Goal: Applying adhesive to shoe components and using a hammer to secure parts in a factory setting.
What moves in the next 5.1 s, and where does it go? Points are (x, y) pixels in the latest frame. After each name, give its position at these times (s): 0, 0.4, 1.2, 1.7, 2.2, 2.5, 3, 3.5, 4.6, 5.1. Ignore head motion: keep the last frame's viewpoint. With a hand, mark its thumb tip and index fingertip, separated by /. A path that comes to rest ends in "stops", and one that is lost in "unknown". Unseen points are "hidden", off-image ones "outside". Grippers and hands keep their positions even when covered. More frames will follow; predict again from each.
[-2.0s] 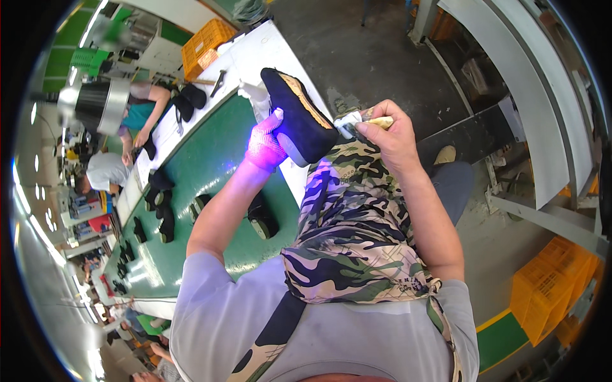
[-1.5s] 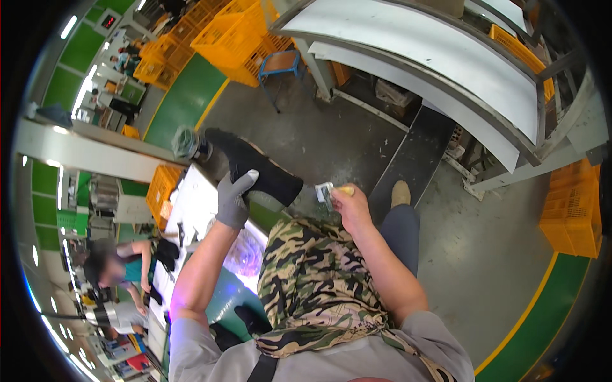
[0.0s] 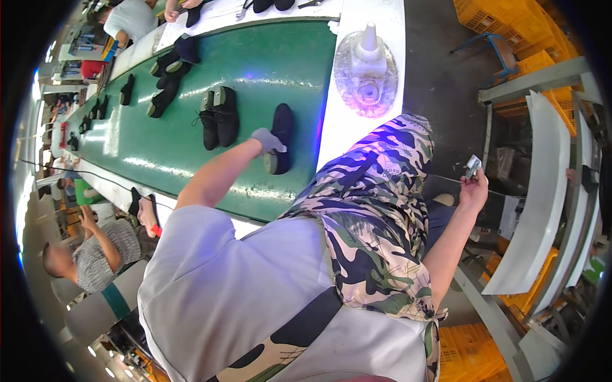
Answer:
small adhesive brush with pale handle: (472, 170) (432, 101) (437, 84) (423, 89) (432, 76) (433, 75) (424, 93) (410, 119) (458, 150) (459, 175)
black shoe upper on a last: (280, 138) (298, 99) (377, 125) (370, 101) (365, 105) (361, 117) (365, 116) (374, 100) (457, 106) hidden
left hand: (284, 148)/(273, 148) (293, 110)/(305, 92) (368, 110)/(381, 84) (357, 96)/(370, 68) (342, 132)/(352, 98) (340, 144)/(354, 116) (354, 129)/(373, 114) (365, 93)/(377, 95) (427, 99)/(430, 76) unknown
right hand: (481, 168)/(479, 167) (433, 99)/(438, 101) (433, 80)/(442, 83) (422, 88)/(430, 85) (429, 74)/(437, 75) (431, 74)/(440, 76) (424, 93)/(435, 94) (410, 119)/(421, 119) (459, 149)/(463, 153) (464, 173)/(461, 176)

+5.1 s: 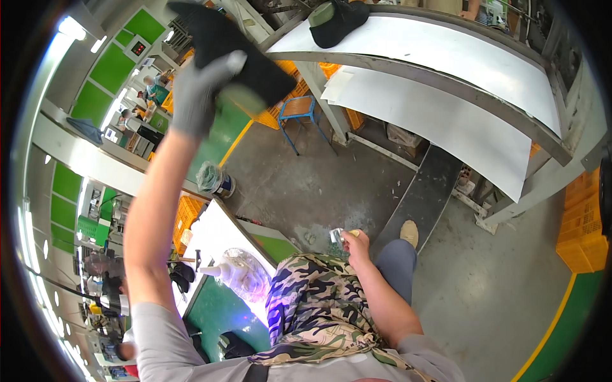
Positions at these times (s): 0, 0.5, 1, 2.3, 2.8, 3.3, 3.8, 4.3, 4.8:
small adhesive brush with pale handle: (343, 236) (357, 222) (354, 221) (257, 274) (264, 266) (232, 274) (228, 279) (217, 290) (206, 283)
black shoe upper on a last: (237, 345) (237, 345) (238, 344) (246, 333) (240, 326) (219, 319) (211, 321) (215, 317) (229, 316)
black shoe upper on a last: hidden hidden (239, 354) (244, 342) stops
left hand: (239, 64)/(239, 54) (329, 109)/(318, 92) (238, 338)/(232, 344) (255, 335)/(252, 339) (245, 329)/(250, 325) (234, 312)/(223, 301) (227, 311)/(213, 300) (233, 310)/(218, 299) (243, 331)/(241, 315)
right hand: (343, 231)/(346, 233) (356, 218)/(361, 220) (355, 213)/(355, 215) (260, 274)/(257, 272) (259, 266)/(263, 264) (230, 275)/(232, 269) (228, 279)/(227, 273) (217, 291)/(217, 286) (207, 283)/(206, 278)

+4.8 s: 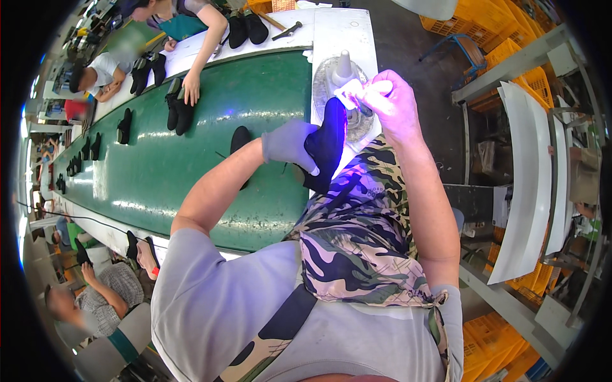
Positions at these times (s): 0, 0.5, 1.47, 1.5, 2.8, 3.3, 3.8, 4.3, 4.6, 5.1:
small adhesive brush with pale handle: (361, 92) (365, 101) (392, 163) (394, 165) (440, 177) (443, 182) (445, 181) (432, 135) (388, 110) (398, 114)
black shoe upper on a last: (326, 144) (326, 145) (341, 132) (341, 132) hidden hidden hidden hidden hidden hidden
black shoe upper on a last: (240, 148) (240, 148) (240, 148) (240, 148) (240, 148) (240, 148) (258, 155) (270, 130) (305, 118) (333, 157)
left hand: (313, 170)/(320, 146) (321, 149)/(337, 141) (335, 119)/(346, 118) (335, 118)/(346, 117) unknown
right hand: (361, 93)/(369, 89) (364, 100)/(372, 98) (391, 165)/(403, 161) (394, 167)/(406, 163) (441, 177)/(441, 181) (446, 183)/(447, 185) (451, 180)/(449, 179) (433, 133)/(435, 133) (389, 109)/(395, 109) (396, 114)/(404, 113)

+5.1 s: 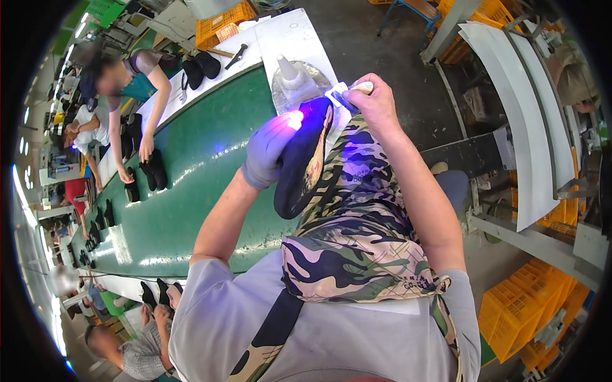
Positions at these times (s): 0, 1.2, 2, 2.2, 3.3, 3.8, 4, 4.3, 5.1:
small adhesive brush with pale handle: (348, 94) (347, 95) (346, 98) (343, 113) (381, 145) (396, 137) (400, 136) (421, 141) (413, 137)
black shoe upper on a last: (303, 158) (314, 141) (309, 143) (308, 137) (320, 129) (344, 111) (368, 98) (465, 80) hidden
left hand: (301, 147)/(300, 124) (305, 167)/(312, 137) (301, 154)/(320, 139) (299, 138)/(322, 129) (308, 122)/(317, 120) (332, 107)/(338, 89) (361, 109)/(364, 87) (452, 84)/(453, 70) unknown
right hand: (346, 94)/(354, 90) (344, 95)/(353, 90) (343, 99)/(353, 94) (340, 114)/(350, 108) (384, 147)/(396, 143) (401, 141)/(409, 140) (411, 141)/(417, 140) (430, 143)/(430, 144) (422, 139)/(422, 140)

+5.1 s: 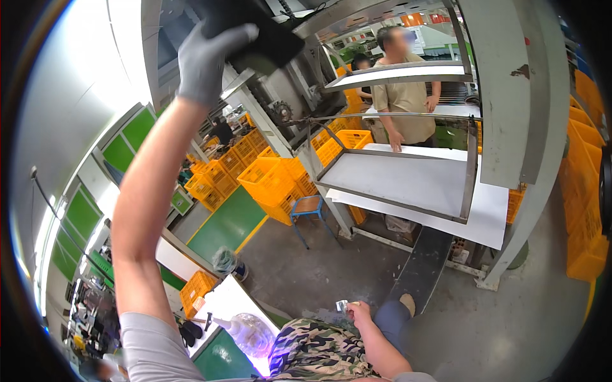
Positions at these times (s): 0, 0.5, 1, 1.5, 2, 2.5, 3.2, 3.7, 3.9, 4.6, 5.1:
small adhesive brush with pale handle: (347, 307) (345, 304) (352, 301) (359, 301) (284, 322) (279, 329) stops
left hand: (248, 33)/(244, 28) outside (340, 157)/(330, 128) (280, 371)/(277, 368) (291, 365)/(292, 370) (293, 366)/(293, 371) (292, 368)/(292, 372) (296, 369)/(296, 373) (299, 374)/(301, 377) (290, 367)/(288, 370) (290, 369)/(289, 371)
right hand: (348, 304)/(350, 303) (345, 304)/(348, 303) (358, 298)/(359, 301) (366, 296)/(365, 299) (288, 319)/(291, 318) (283, 328)/(291, 321) (286, 333)/(283, 324) (228, 306)/(174, 280) (229, 335)/(159, 291) (324, 340)/(217, 290) (264, 325)/(183, 273)

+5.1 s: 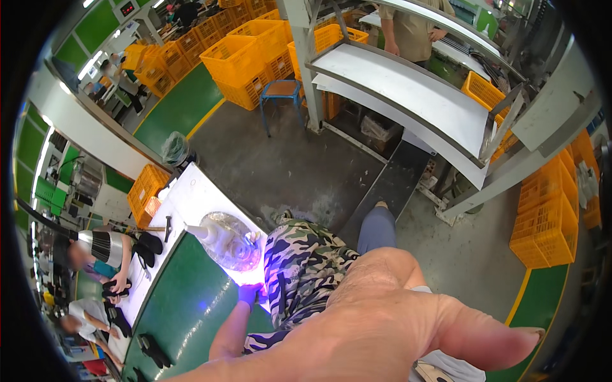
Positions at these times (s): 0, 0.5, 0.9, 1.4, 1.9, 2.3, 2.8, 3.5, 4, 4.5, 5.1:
right hand: (530, 290)/(499, 275) (524, 265)/(407, 229) (498, 266)/(276, 227) (493, 253)/(238, 222) (456, 262)/(183, 231) (462, 265)/(146, 260) (301, 191)/(254, 184) (351, 238)/(351, 230) (304, 276)/(294, 267) (287, 297)/(280, 290) (288, 292)/(281, 287)

